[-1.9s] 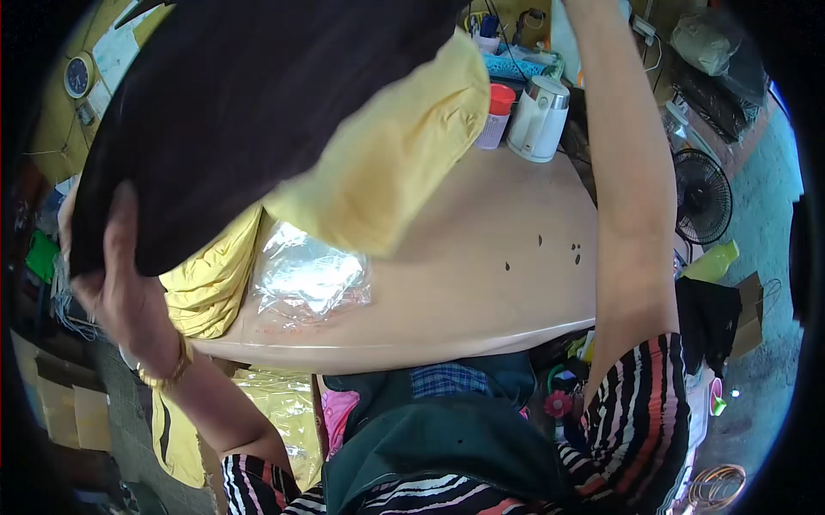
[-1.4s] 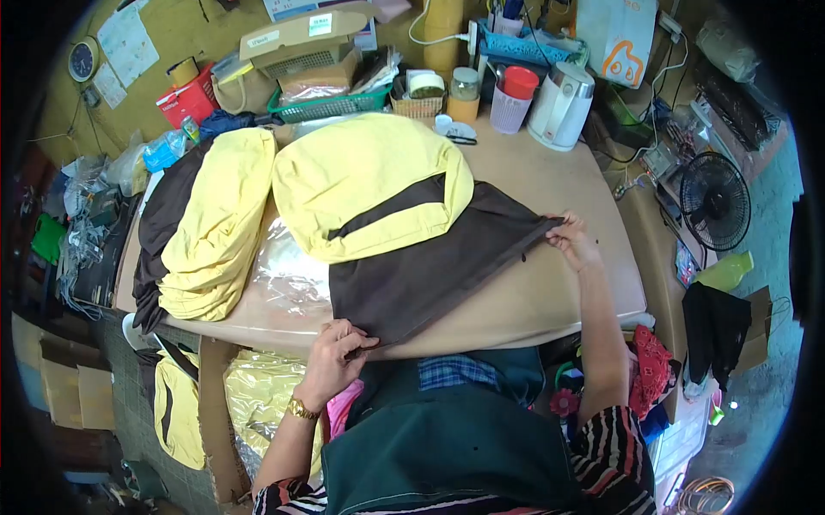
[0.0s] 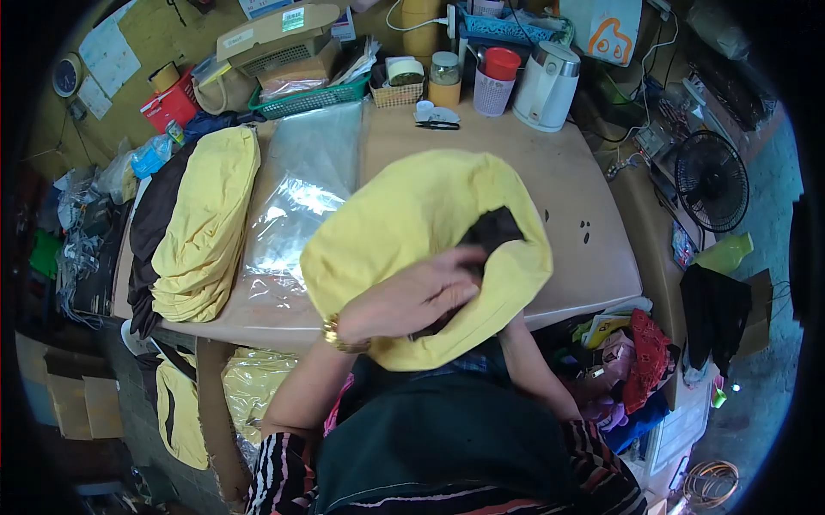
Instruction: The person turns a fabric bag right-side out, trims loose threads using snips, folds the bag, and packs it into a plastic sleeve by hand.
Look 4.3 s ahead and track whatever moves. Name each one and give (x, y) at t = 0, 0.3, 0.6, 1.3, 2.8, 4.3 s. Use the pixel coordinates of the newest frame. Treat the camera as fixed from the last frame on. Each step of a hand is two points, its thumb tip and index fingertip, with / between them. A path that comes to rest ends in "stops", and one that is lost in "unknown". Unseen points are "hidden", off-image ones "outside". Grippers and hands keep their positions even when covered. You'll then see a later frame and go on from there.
yellow fabric bag with dark lining: (425, 245) (416, 265) (390, 223) (390, 234) (382, 200) (422, 219)
left hand: (475, 309)/(474, 286) (384, 219)/(383, 202) (485, 294)/(501, 262) (443, 313)/(465, 286) (443, 292)/(452, 295) (425, 270)/(425, 254)
right hand: (483, 273)/(484, 253) (502, 293)/(498, 261) (481, 282)/(509, 233) (456, 273)/(444, 227) (405, 210)/(409, 171) (416, 320)/(426, 282)

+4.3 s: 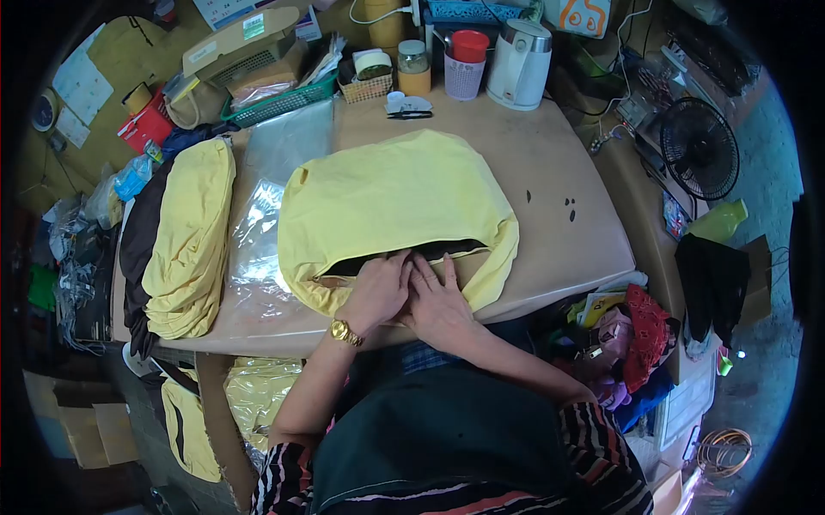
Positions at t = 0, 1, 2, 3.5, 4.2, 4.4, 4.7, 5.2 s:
yellow fabric bag with dark lining: (397, 212) (389, 219) (433, 246) (440, 184) (448, 185) (470, 162) (450, 185) (436, 205)
left hand: (404, 264)/(403, 248) (415, 231)/(409, 220) (342, 203)/(333, 200) (364, 253)/(353, 279) (358, 319)/(364, 319) (383, 287)/(385, 284) (401, 248)/(397, 235) (420, 290)/(415, 274)
right hand: (401, 316)/(407, 276) (403, 318)/(409, 268) (484, 201)/(485, 190) (454, 224)/(456, 221) (503, 156)/(505, 149) (470, 210)/(474, 197) (463, 224)/(460, 210) (454, 252)/(465, 247)

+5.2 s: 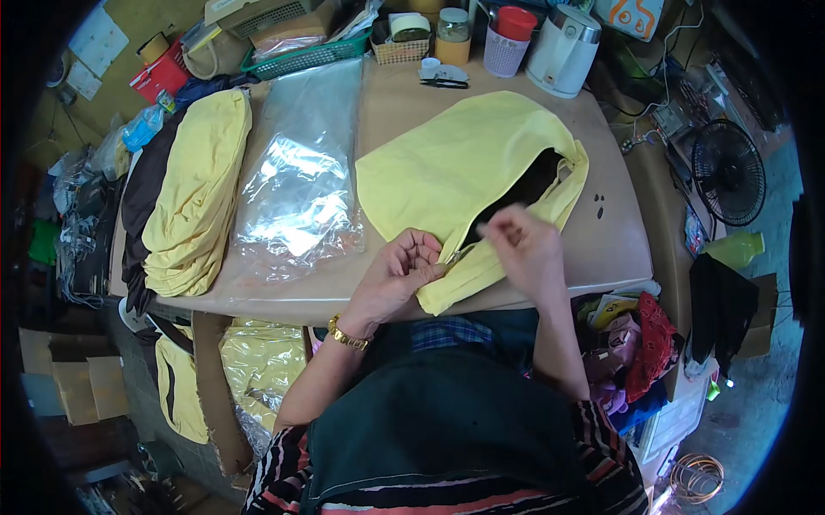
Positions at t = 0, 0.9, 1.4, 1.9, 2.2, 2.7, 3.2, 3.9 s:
yellow fabric bag with dark lining: (470, 180) (474, 180) (469, 206) (463, 222) (454, 221) (455, 229) (464, 212) (434, 177)
left hand: (444, 270)/(441, 252) (445, 271)/(431, 258) (426, 296)/(405, 301) (321, 261)/(314, 256) (353, 176)/(348, 169) (340, 192)/(337, 201) (322, 151)/(320, 148) (367, 248)/(359, 245)
right hand: (485, 233)/(497, 229) (460, 269)/(458, 254) (513, 233)/(508, 232) (601, 234)/(602, 232) (527, 168)/(527, 163) (546, 173)/(549, 176) (566, 158)/(569, 158) (522, 210)/(542, 223)

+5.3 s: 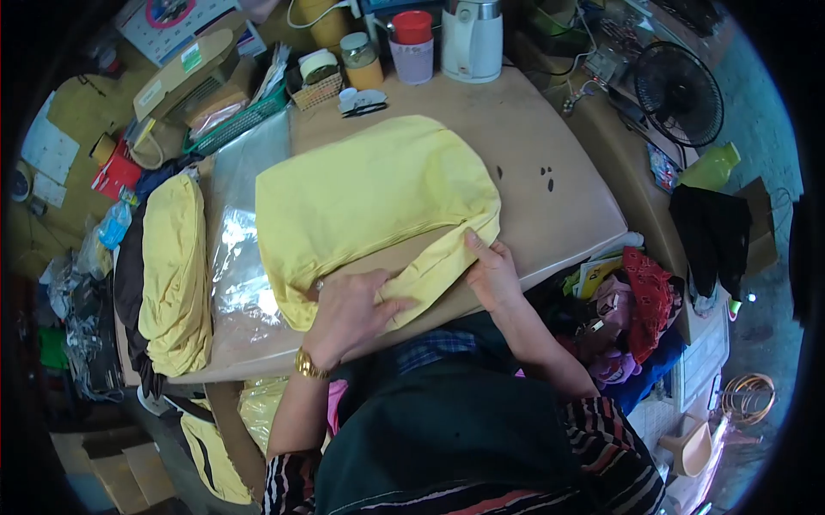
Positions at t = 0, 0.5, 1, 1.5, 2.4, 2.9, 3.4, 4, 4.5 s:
yellow fabric bag with dark lining: (376, 206) (361, 207) (373, 202) (367, 200) (381, 190) (380, 185) stops
left hand: (412, 304)/(385, 283) (441, 226)/(428, 227) (439, 262)/(415, 265) (435, 267)/(409, 268) (418, 276)/(394, 283) (412, 275)/(390, 277) (421, 257)/(402, 266) (421, 267)/(411, 268) (418, 248)/(402, 273)
right hand: (468, 229)/(460, 227) (459, 253)/(453, 258) (474, 229)/(477, 242) (432, 242)/(426, 235) (479, 204)/(456, 204) (446, 252)/(440, 243) (431, 266)/(430, 255) (427, 276)/(435, 251) (467, 261)/(483, 245)

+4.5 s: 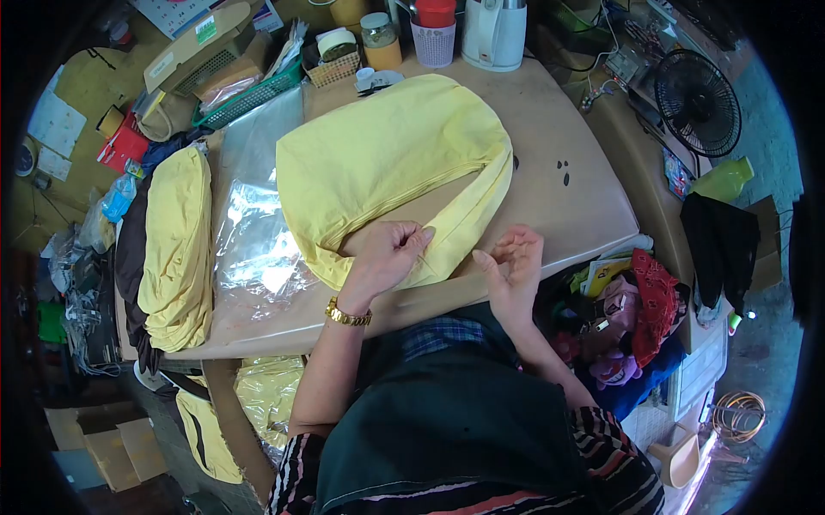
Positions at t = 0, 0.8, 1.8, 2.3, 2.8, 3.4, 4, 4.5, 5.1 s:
yellow fabric bag with dark lining: (393, 161) (390, 164) (381, 164) (362, 149) (372, 165) (379, 159) (377, 162) (375, 158) (373, 169)
left hand: (431, 232)/(413, 256) (427, 228)/(410, 256) (420, 333)/(407, 324) (343, 217)/(359, 213) (338, 235)/(351, 216) (371, 241)/(376, 211) (379, 246)/(394, 240) (369, 244)/(396, 243) (366, 248)/(385, 254)
right hand: (481, 249)/(498, 233) (466, 283)/(470, 275) (430, 228)/(435, 230) (442, 171)/(453, 177) (471, 214)/(480, 222) (381, 232)/(378, 215) (375, 210)/(381, 201) (359, 198)/(370, 198) (378, 214)/(408, 211)

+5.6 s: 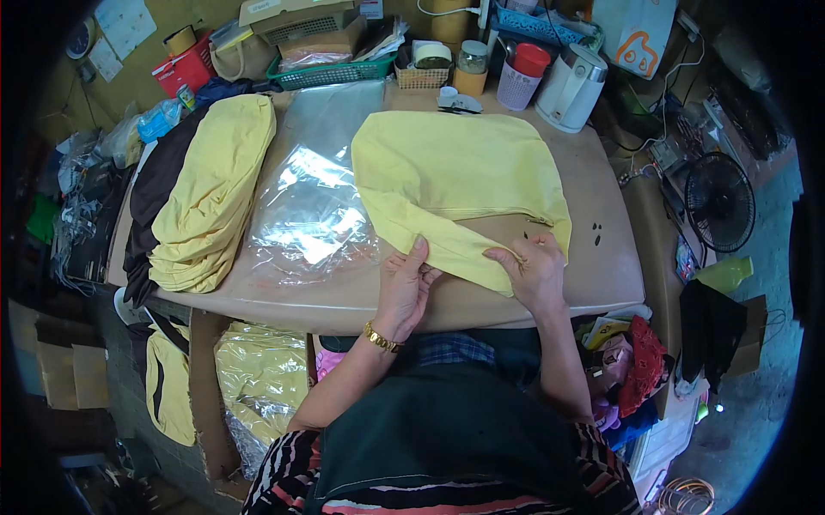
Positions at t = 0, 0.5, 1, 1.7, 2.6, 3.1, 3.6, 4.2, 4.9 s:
yellow fabric bag with dark lining: (460, 180) (458, 181) (462, 197) (457, 200) (447, 217) (441, 215) (441, 213) (422, 214) (433, 213)
black thread snips: (458, 111) (458, 111) (458, 111) (458, 111) (458, 111) (459, 114) (514, 113) (484, 187) (492, 234)
left hand: (422, 241)/(433, 235) (381, 235)/(412, 243) (380, 266)/(392, 279) (453, 251)/(455, 234) (490, 236)/(485, 239) (474, 220)/(468, 232) (470, 213)/(469, 226) (477, 223)/(472, 224) (473, 217)/(471, 228)
right hand: (487, 256)/(513, 259) (449, 302)/(469, 289) (499, 297)/(505, 287) (497, 230)/(495, 231) (493, 208)/(493, 205) (465, 125)/(472, 119) (521, 125)/(519, 109) (477, 191)/(488, 196) (492, 244)/(504, 237)

